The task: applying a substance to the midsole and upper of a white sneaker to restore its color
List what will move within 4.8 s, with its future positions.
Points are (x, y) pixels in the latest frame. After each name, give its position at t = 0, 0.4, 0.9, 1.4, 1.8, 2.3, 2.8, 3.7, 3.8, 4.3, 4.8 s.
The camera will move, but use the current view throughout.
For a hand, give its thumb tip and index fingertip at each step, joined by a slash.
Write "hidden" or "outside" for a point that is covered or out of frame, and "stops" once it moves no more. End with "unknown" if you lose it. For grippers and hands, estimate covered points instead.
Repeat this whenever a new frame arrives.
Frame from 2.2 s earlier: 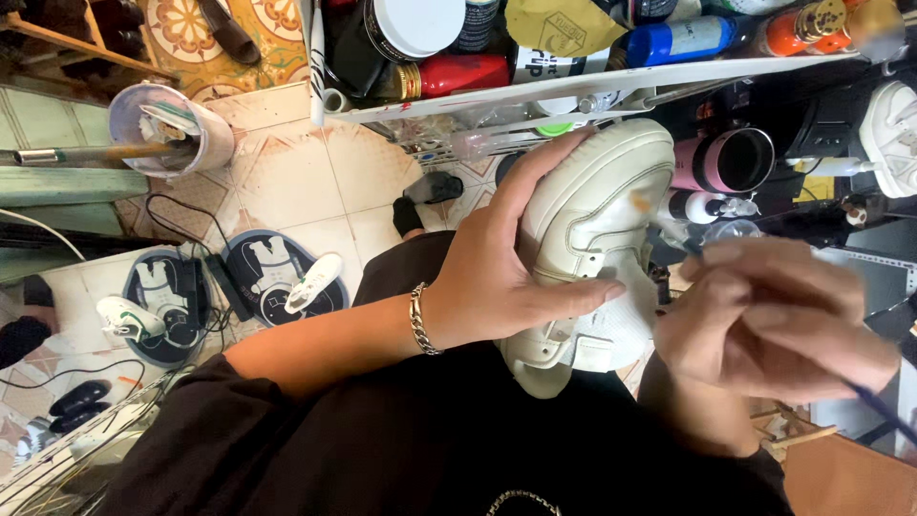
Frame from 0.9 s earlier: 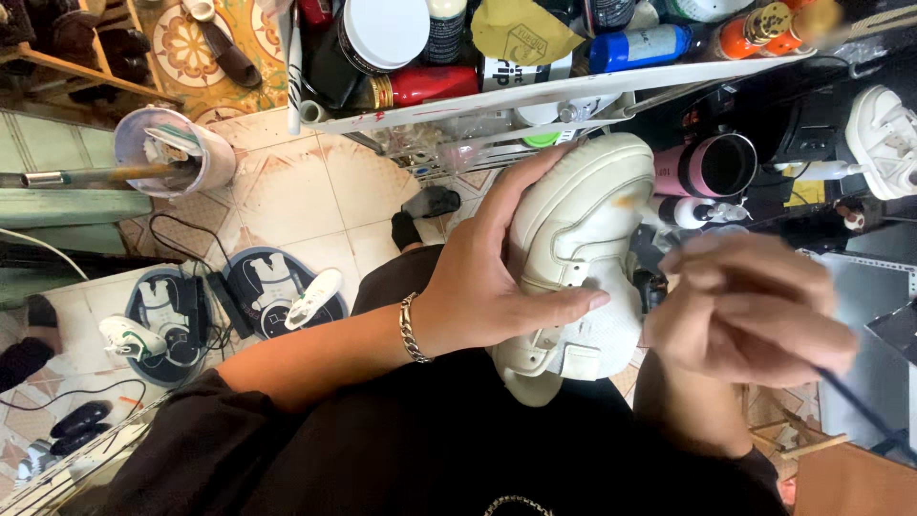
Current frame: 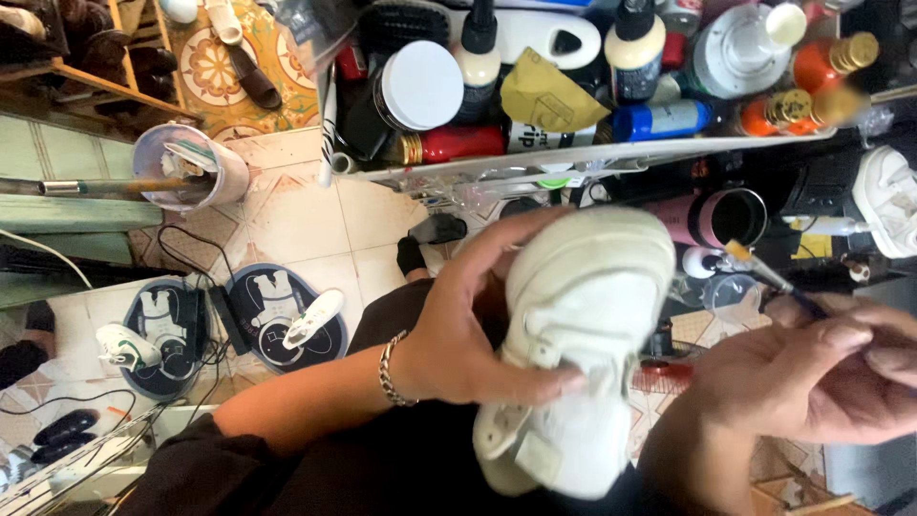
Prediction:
white sneaker: (576, 348) (583, 344) (549, 314) (571, 314) (578, 325) (580, 322) (577, 323) (615, 319) (617, 321) (616, 334) (618, 338)
thin blue-handled paintbrush: (831, 318) (820, 313) (780, 274) (853, 250) outside outside outside (783, 363) (785, 369) (787, 373) (781, 387)
left hand: (566, 377)/(563, 214) (573, 377)/(570, 217) (548, 325)/(527, 189) (576, 318)/(555, 186) (588, 331)/(562, 191) (588, 327)/(562, 190) (590, 327)/(562, 192) (636, 352)/(589, 203) (639, 357)/(591, 206) (639, 375)/(593, 224) (639, 381)/(598, 230)
right hand: (859, 320)/(880, 349) (820, 301)/(857, 329) (754, 221)/(751, 253) (841, 209)/outside outside (916, 50)/outside outside (767, 346)/(809, 356) (772, 349)/(806, 355) (793, 366)/(828, 375) (783, 386)/(813, 401)

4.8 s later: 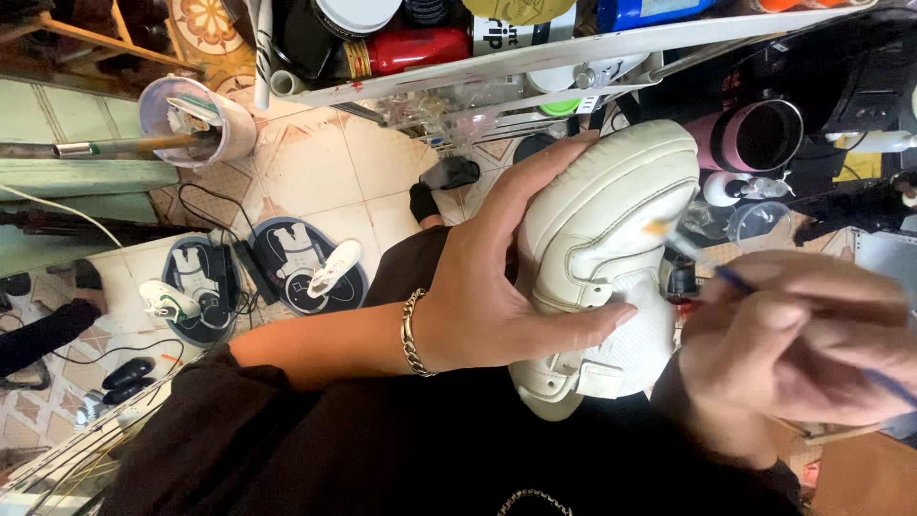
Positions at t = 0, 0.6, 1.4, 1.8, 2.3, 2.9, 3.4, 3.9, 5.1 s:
thin blue-handled paintbrush: (785, 315) (783, 318) (809, 295) (807, 307) (809, 305) (808, 319) (800, 328) (808, 330) (792, 292)
right hand: (786, 314)/(822, 330) (791, 316)/(823, 329) (822, 278)/(837, 312) (820, 285)/(822, 301) (823, 279)/(808, 300) (831, 302)/(842, 317) (811, 291)/(787, 315) (823, 302)/(836, 314) (773, 225)/(753, 236)

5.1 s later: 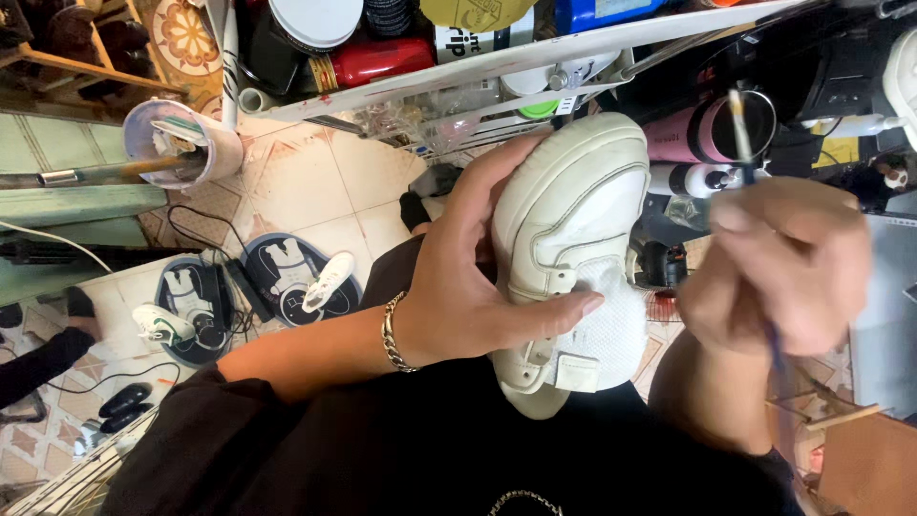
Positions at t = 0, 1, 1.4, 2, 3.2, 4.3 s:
white sneaker: (572, 264) (559, 269) (523, 276) (453, 274) (636, 296) (705, 222)
thin blue-handled paintbrush: (764, 272) (761, 284) (825, 249) (694, 239) (878, 312) (833, 437)
left hand: (586, 302)/(536, 139) (572, 299)/(525, 138) (447, 279)/(487, 147) (290, 145)/(457, 142) (530, 265)/(573, 266) (686, 359)/(705, 252)
right hand: (741, 208)/(722, 220) (737, 203)/(708, 210) (798, 178)/(831, 152) (647, 151)/(661, 106) (865, 235)/(897, 246) (789, 395)/(836, 434)

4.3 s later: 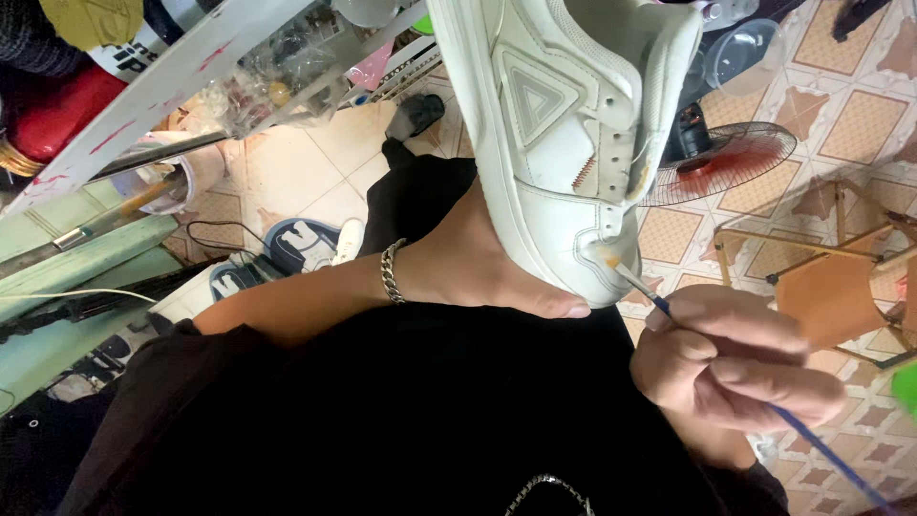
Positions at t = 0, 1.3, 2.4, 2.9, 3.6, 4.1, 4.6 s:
thin blue-handled paintbrush: (738, 376) (693, 379) (684, 383) (686, 384) (686, 383) (698, 387) (712, 381)
right hand: (687, 335)/(747, 369) (662, 329)/(699, 377) (651, 331)/(682, 386) (650, 335)/(685, 383) (656, 329)/(693, 382) (647, 326)/(681, 369) (661, 320)/(705, 367)

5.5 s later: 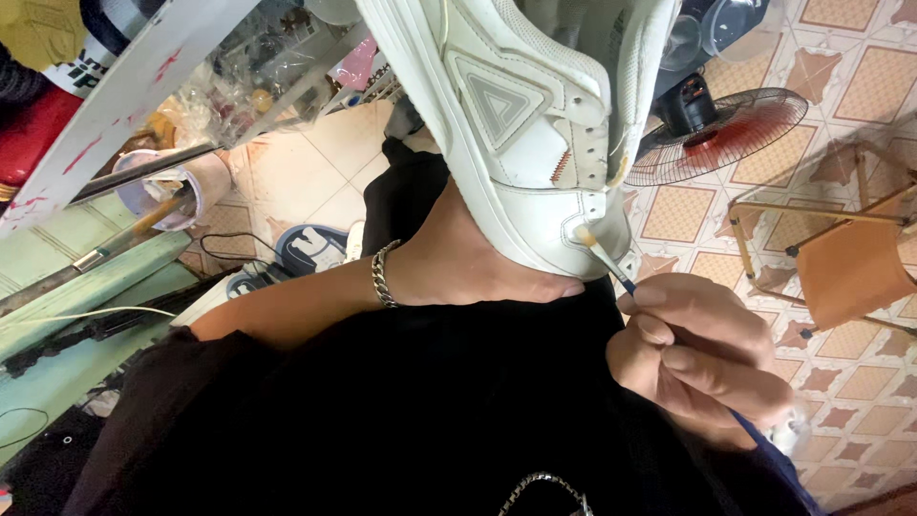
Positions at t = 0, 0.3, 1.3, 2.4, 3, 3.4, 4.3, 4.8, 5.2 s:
white sneaker: (537, 118) (535, 120) (530, 127) (534, 124) (534, 122) (529, 121) (522, 124) (518, 125) (511, 123)
thin blue-handled paintbrush: (691, 365) (687, 368) (719, 373) (733, 367) (731, 365) (747, 362) (746, 369) (742, 379) (736, 378)
left hand: (571, 293)/(560, 160) (571, 292)/(562, 164) (568, 291)/(555, 177) (569, 293)/(556, 177) (565, 291)/(556, 167) (564, 292)/(549, 174) (566, 296)/(554, 167) (561, 301)/(552, 166) (556, 297)/(546, 156)
right hand: (658, 312)/(692, 364) (651, 321)/(692, 370) (665, 306)/(719, 357) (657, 318)/(716, 348) (654, 310)/(709, 349) (670, 310)/(717, 351) (667, 322)/(731, 360) (669, 320)/(719, 364) (650, 320)/(704, 359)

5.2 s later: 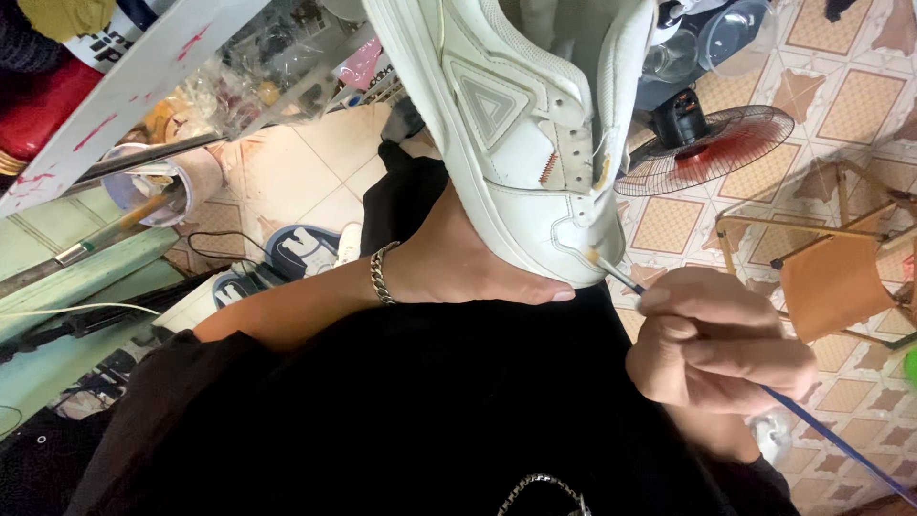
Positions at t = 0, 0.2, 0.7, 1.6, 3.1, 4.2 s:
white sneaker: (527, 123) (527, 124) (521, 122) (408, 179) (444, 155) (471, 146)
thin blue-handled paintbrush: (745, 376) (744, 380) (812, 367) hidden (634, 364) (641, 387)
left hand: (566, 295)/(560, 157) (562, 300)/(558, 165) (537, 304)/(559, 169) (352, 214)/(393, 182) (406, 230)/(457, 190) (443, 239)/(471, 182)
right hand: (661, 318)/(712, 357) (665, 319)/(710, 357) (792, 338)/(784, 343) unknown

